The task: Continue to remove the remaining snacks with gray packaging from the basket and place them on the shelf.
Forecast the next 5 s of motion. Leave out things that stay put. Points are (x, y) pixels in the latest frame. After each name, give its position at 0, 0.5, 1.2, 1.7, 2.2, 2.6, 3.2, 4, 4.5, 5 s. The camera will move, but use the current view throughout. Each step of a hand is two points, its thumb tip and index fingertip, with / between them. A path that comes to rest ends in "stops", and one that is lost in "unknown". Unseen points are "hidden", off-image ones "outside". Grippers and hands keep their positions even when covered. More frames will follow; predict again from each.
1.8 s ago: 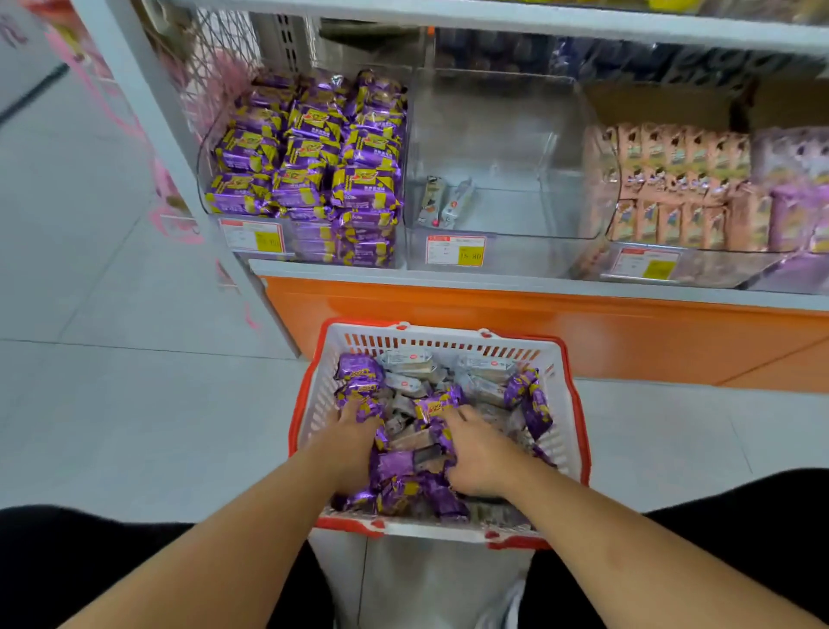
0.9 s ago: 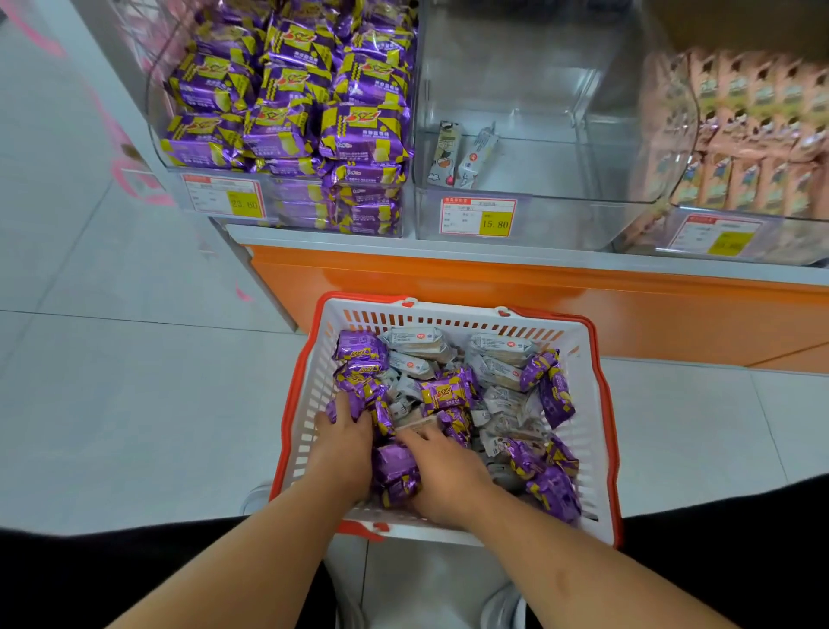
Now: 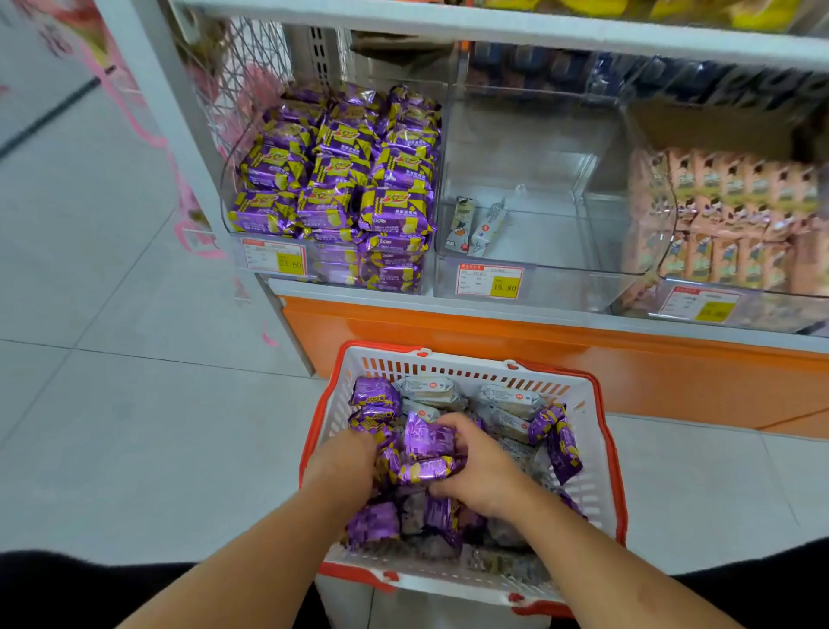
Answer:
purple and yellow snack pack: (427, 438) (447, 209) (397, 176) (366, 156) stops
purple and yellow snack pack: (427, 469) (442, 266) (369, 103) (383, 118) (375, 110) (369, 103) stops
purple and yellow snack pack: (386, 457) (343, 246) (273, 102) (270, 114) (259, 120) (265, 125) (231, 169) (251, 185) (244, 182) hidden
purple and yellow snack pack: hidden (297, 318) (281, 160) (275, 182) (263, 182) (238, 187) (169, 249) (197, 274) (196, 257) (269, 164)
purple and yellow snack pack: (443, 512) (437, 335) hidden hidden (328, 103) hidden hidden (307, 109) (307, 109) hidden
left hand: (350, 469)/(359, 455) (360, 261)/(332, 249) (277, 88)/(266, 105) (277, 108)/(273, 124) (253, 123)/(255, 117) (240, 128)/(229, 112) (235, 192)/(231, 195) (221, 198)/(221, 172) (180, 170)/(199, 163) (256, 99)/(274, 114)
right hand: (433, 499)/(429, 434) (441, 311)/(451, 223) (370, 121)/(392, 136) (392, 130)/(416, 103) (325, 125)/(351, 85) (311, 173)/(264, 85) (241, 229)/(228, 115) (244, 201)/(268, 171) (258, 193)/(261, 164) (304, 205)/(269, 134)

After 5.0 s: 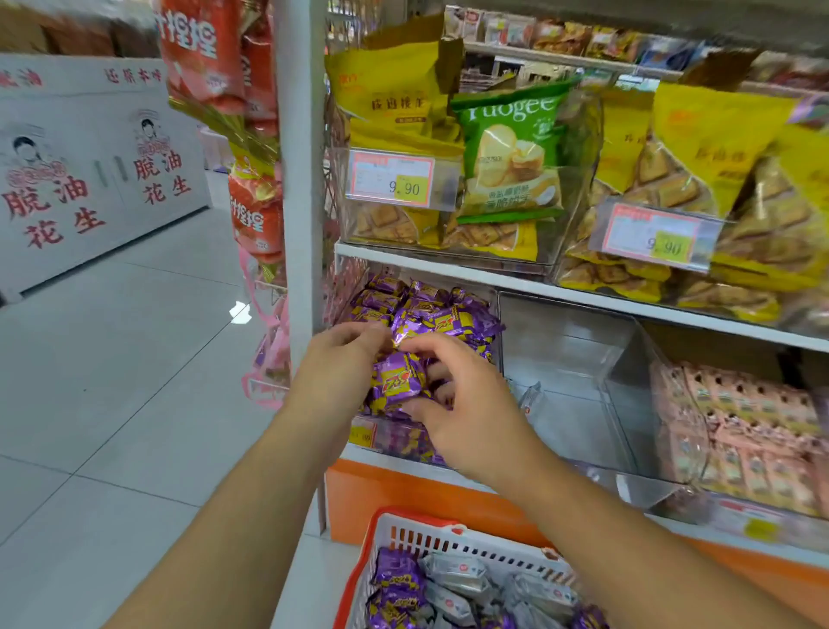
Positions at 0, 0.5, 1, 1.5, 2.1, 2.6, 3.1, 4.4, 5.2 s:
purple and yellow snack pack: (456, 323) hidden hidden hidden hidden hidden hidden hidden (461, 305)
purple and yellow snack pack: (398, 380) (421, 348) (391, 279) (383, 270) (385, 277) stops
purple and yellow snack pack: hidden hidden hidden hidden (436, 317) (445, 308) (399, 286) (428, 289) hidden
left hand: (388, 325)/(397, 334) (411, 341)/(418, 349) (382, 310)/(391, 294) (392, 300)/(392, 288) (380, 337)/(403, 308) (396, 335)/(404, 320) (403, 294)/(408, 302) (407, 292)/(415, 278) (439, 321)/(431, 284)
right hand: (409, 405)/(397, 354) (399, 365)/(424, 328) (387, 292)/(399, 269) (391, 275)/(388, 278) (452, 322)/(440, 298) (454, 326)/(451, 290) (422, 308)/(413, 284) (463, 290)/(463, 298) (472, 282)/(464, 285)

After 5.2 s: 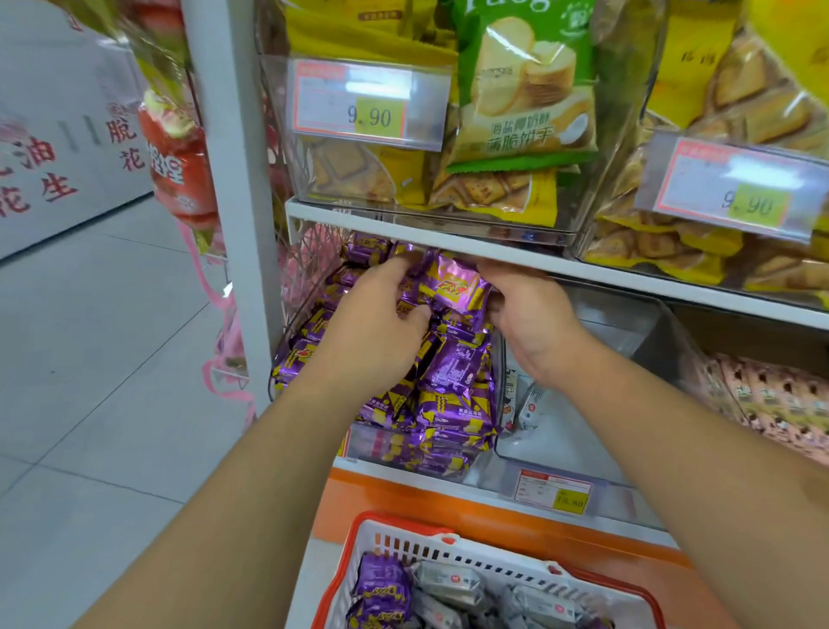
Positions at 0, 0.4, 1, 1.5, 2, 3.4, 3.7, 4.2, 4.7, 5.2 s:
purple and yellow snack pack: (453, 364) (453, 364) (453, 364) (453, 364) (453, 364) (453, 283) (481, 280) (475, 290) (470, 295) (470, 295)
purple and yellow snack pack: (453, 285) (448, 277) (458, 272) (471, 267) (466, 270) hidden hidden (470, 265) stops
purple and yellow snack pack: (404, 339) (404, 339) (404, 339) (404, 339) (404, 339) hidden hidden hidden (401, 340) (399, 290)
left hand: (426, 305)/(418, 259) (429, 273)/(431, 261) (452, 292)/(462, 259) (431, 281)/(445, 276) (403, 288)/(432, 275) (447, 271)/(428, 271) (426, 292)/(439, 277) (445, 293)/(466, 274) (416, 356)/(406, 306) (407, 294)/(378, 256)
right hand: (468, 256)/(458, 260) (453, 276)/(456, 278) (461, 298)/(475, 293) (469, 276)/(478, 265) (492, 297)/(463, 256) (452, 308)/(464, 274) (487, 292)/(496, 270) (487, 305)/(486, 273) (460, 346)/(447, 321) (397, 317)/(403, 304)

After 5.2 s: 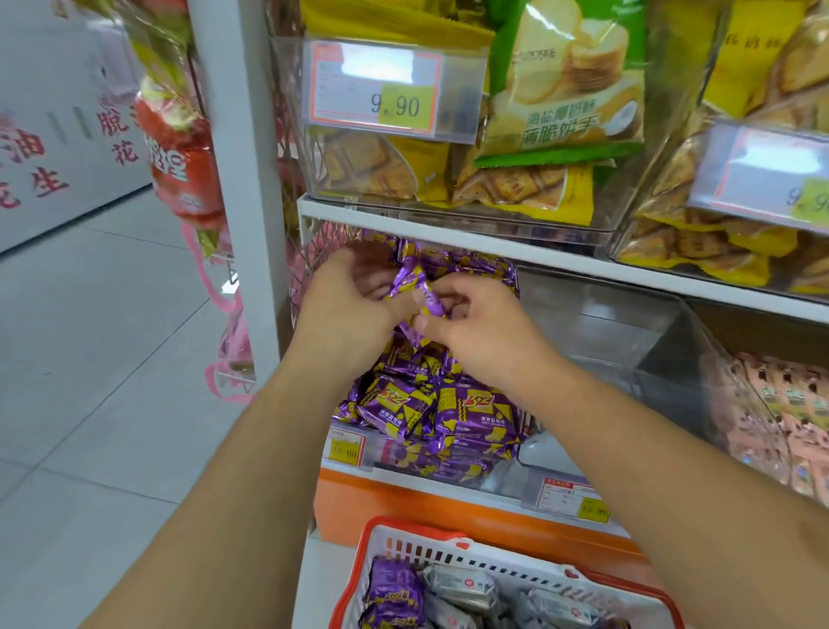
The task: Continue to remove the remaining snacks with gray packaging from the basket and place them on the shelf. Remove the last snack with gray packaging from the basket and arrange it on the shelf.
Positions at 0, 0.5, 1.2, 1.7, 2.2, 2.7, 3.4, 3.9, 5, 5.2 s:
purple and yellow snack pack: (414, 292) (431, 284) (423, 277) (424, 281) (424, 281) hidden hidden hidden hidden hidden
left hand: (424, 296)/(391, 256) (403, 268)/(413, 262) (382, 284)/(404, 262) (378, 340)/(404, 322) (444, 475)/(475, 483) outside outside outside outside/(515, 611) outside/(524, 608)
right hand: (412, 320)/(417, 306) (434, 312)/(431, 254) (424, 293)/(427, 262) (397, 415)/(395, 389) (566, 580)/(542, 575) outside outside outside outside outside/(513, 620)

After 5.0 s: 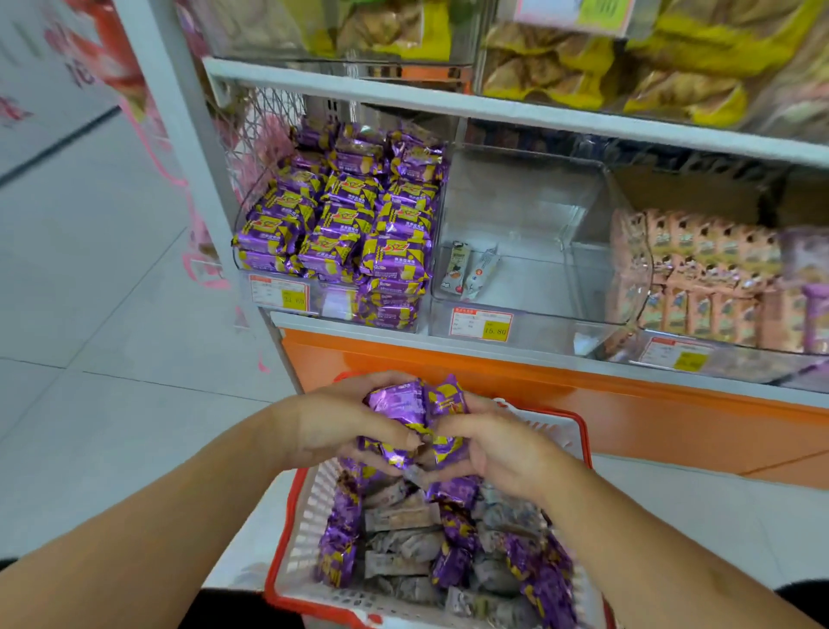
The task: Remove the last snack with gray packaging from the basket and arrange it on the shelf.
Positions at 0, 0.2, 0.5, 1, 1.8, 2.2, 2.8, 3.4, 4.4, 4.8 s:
purple and yellow snack pack: (446, 421) (453, 402) (447, 393) (461, 294) (427, 176) (402, 176) (304, 124) (313, 139) (296, 141) (296, 141)
purple and yellow snack pack: (398, 407) (385, 392) (377, 380) (349, 254) (332, 166) (312, 176) (271, 150) (262, 154) (293, 164) (298, 169)
purple and yellow snack pack: hidden hidden hidden (435, 299) (404, 231) (397, 228) (397, 228) (397, 228) (398, 182) (408, 171)
purple and yellow snack pack: (386, 453) (370, 445) (359, 436) (359, 341) (306, 157) (293, 157) hidden hidden hidden hidden
left hand: (412, 456)/(426, 395) (397, 442)/(423, 382) (398, 427)/(417, 366) (408, 328)/(408, 264) (378, 220)/(342, 160) (364, 227)/(339, 159) (334, 202)/(297, 126) (331, 203)/(298, 133) (343, 212)/(315, 134) (352, 219)/(330, 143)
right hand: (422, 438)/(410, 413) (427, 415)/(420, 396) (420, 408)/(421, 390) (432, 310)/(432, 294) (404, 190)/(437, 179) (387, 182)/(413, 152) (295, 120)/(315, 118) (309, 152)/(309, 137) (396, 198)/(387, 171) (410, 164)/(398, 169)

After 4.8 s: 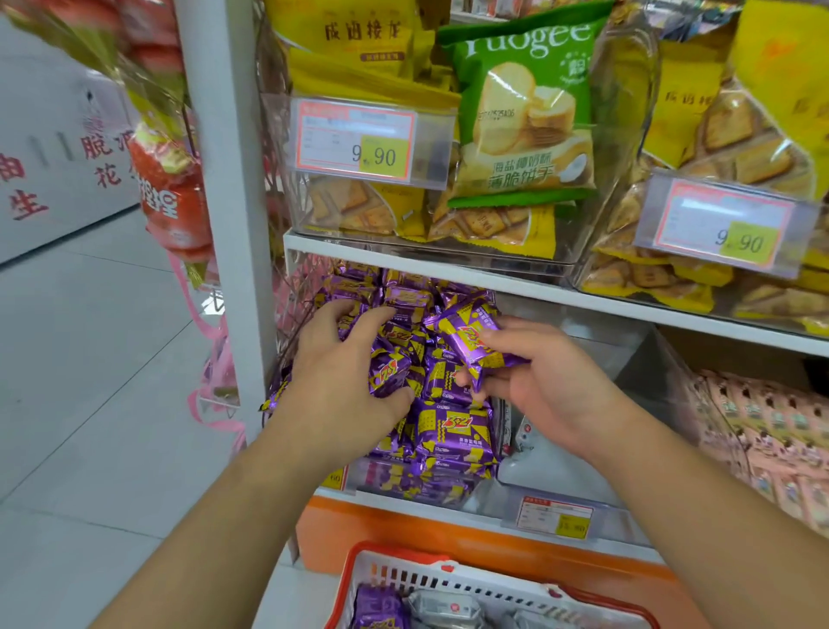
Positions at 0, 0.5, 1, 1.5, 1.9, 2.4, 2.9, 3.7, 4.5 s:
purple and yellow snack pack: (385, 370) (370, 359) (356, 348) (398, 358) (396, 352) (427, 349) (422, 340) (348, 303) (338, 314)
purple and yellow snack pack: (471, 337) (484, 337) (482, 341) (461, 352) (472, 336) stops
purple and yellow snack pack: hidden hidden hidden hidden hidden hidden (370, 342) hidden (378, 357)
left hand: (411, 391)/(393, 308) (454, 380)/(465, 334) (464, 378)/(456, 354) (376, 350)/(403, 320) (387, 331)/(401, 334) (378, 308)/(387, 322) (419, 340)/(407, 313) (335, 344)/(345, 311) (324, 369)/(341, 327)
right hand: (481, 337)/(463, 338) (473, 334)/(483, 305) (471, 330)/(495, 328) (454, 383)/(445, 350) (362, 398)/(404, 337) (436, 375)/(454, 322) (438, 375)/(457, 323) (348, 311)/(357, 277) (381, 384)/(375, 337)

